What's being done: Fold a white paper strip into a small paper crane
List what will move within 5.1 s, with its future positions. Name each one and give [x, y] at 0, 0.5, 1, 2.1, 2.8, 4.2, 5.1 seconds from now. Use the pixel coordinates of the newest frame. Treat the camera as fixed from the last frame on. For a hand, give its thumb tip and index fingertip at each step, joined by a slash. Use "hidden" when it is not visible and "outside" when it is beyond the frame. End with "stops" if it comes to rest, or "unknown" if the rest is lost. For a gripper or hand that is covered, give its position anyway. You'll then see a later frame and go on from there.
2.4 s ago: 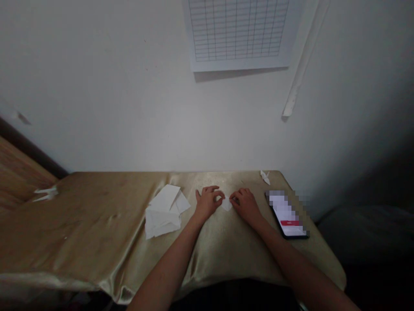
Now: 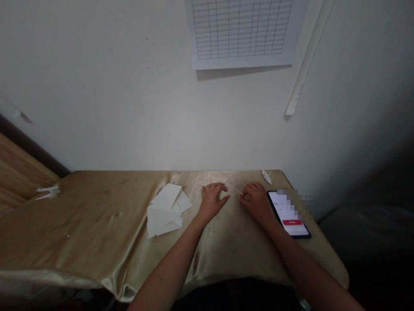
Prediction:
small folded white origami paper: [239, 193] [234, 199] [234, 200] [234, 202] stops
left hand: [228, 197]/[227, 191] [228, 201]/[228, 198] [229, 202]/[230, 197] [230, 201]/[231, 200] [234, 206]/[231, 199] [230, 206]/[232, 201] [232, 212]/[231, 201]
right hand: [242, 196]/[242, 197] [235, 204]/[238, 202] [242, 201]/[235, 201] [237, 198]/[236, 198] [235, 204]/[235, 197] [241, 203]/[237, 203] [238, 199]/[237, 199]

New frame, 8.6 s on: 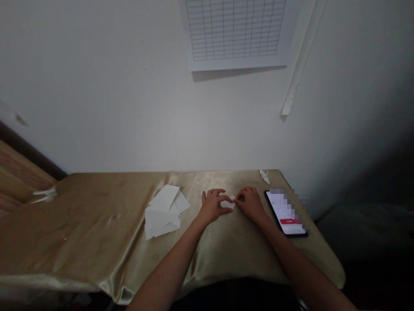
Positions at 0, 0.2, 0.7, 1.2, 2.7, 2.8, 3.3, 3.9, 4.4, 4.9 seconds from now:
right hand: [235, 199]/[236, 200] [235, 199]/[237, 200] [237, 202]/[237, 201] [234, 206]/[237, 200] [237, 199]/[238, 199] [236, 201]/[237, 199] [233, 207]/[237, 199] [236, 201]/[236, 199] [235, 205]/[237, 199] [233, 209]/[236, 199]

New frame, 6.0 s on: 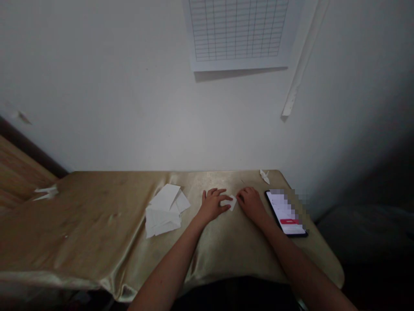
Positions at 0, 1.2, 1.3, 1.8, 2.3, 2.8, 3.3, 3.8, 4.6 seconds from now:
left hand: [230, 208]/[232, 200] [229, 207]/[231, 200] [229, 208]/[231, 200] [229, 207]/[230, 199] [229, 206]/[228, 200] [229, 201]/[228, 202] stops
right hand: [238, 197]/[237, 197] [233, 210]/[235, 198] [233, 211]/[236, 198] [236, 209]/[235, 198] [239, 205]/[234, 200] [236, 202]/[236, 201] stops

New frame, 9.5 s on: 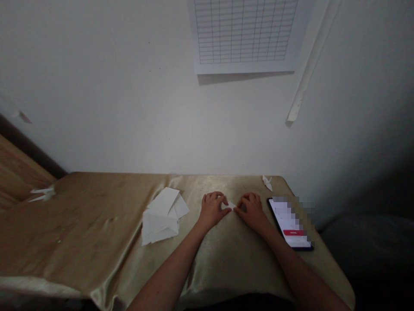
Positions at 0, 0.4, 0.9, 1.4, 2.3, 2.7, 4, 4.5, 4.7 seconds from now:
left hand: [229, 211]/[227, 205] [229, 211]/[227, 205] [229, 210]/[227, 205] [226, 210]/[227, 204] [230, 210]/[226, 204] [227, 210]/[227, 204] [223, 204]/[224, 200] [225, 205]/[226, 204] [226, 206]/[226, 205]
right hand: [235, 208]/[238, 207] [235, 207]/[237, 207] [238, 208]/[237, 207] [241, 208]/[237, 207] [235, 208]/[236, 205] [241, 209]/[237, 205] [240, 209]/[234, 198] [235, 204]/[231, 203] [235, 204]/[232, 202]

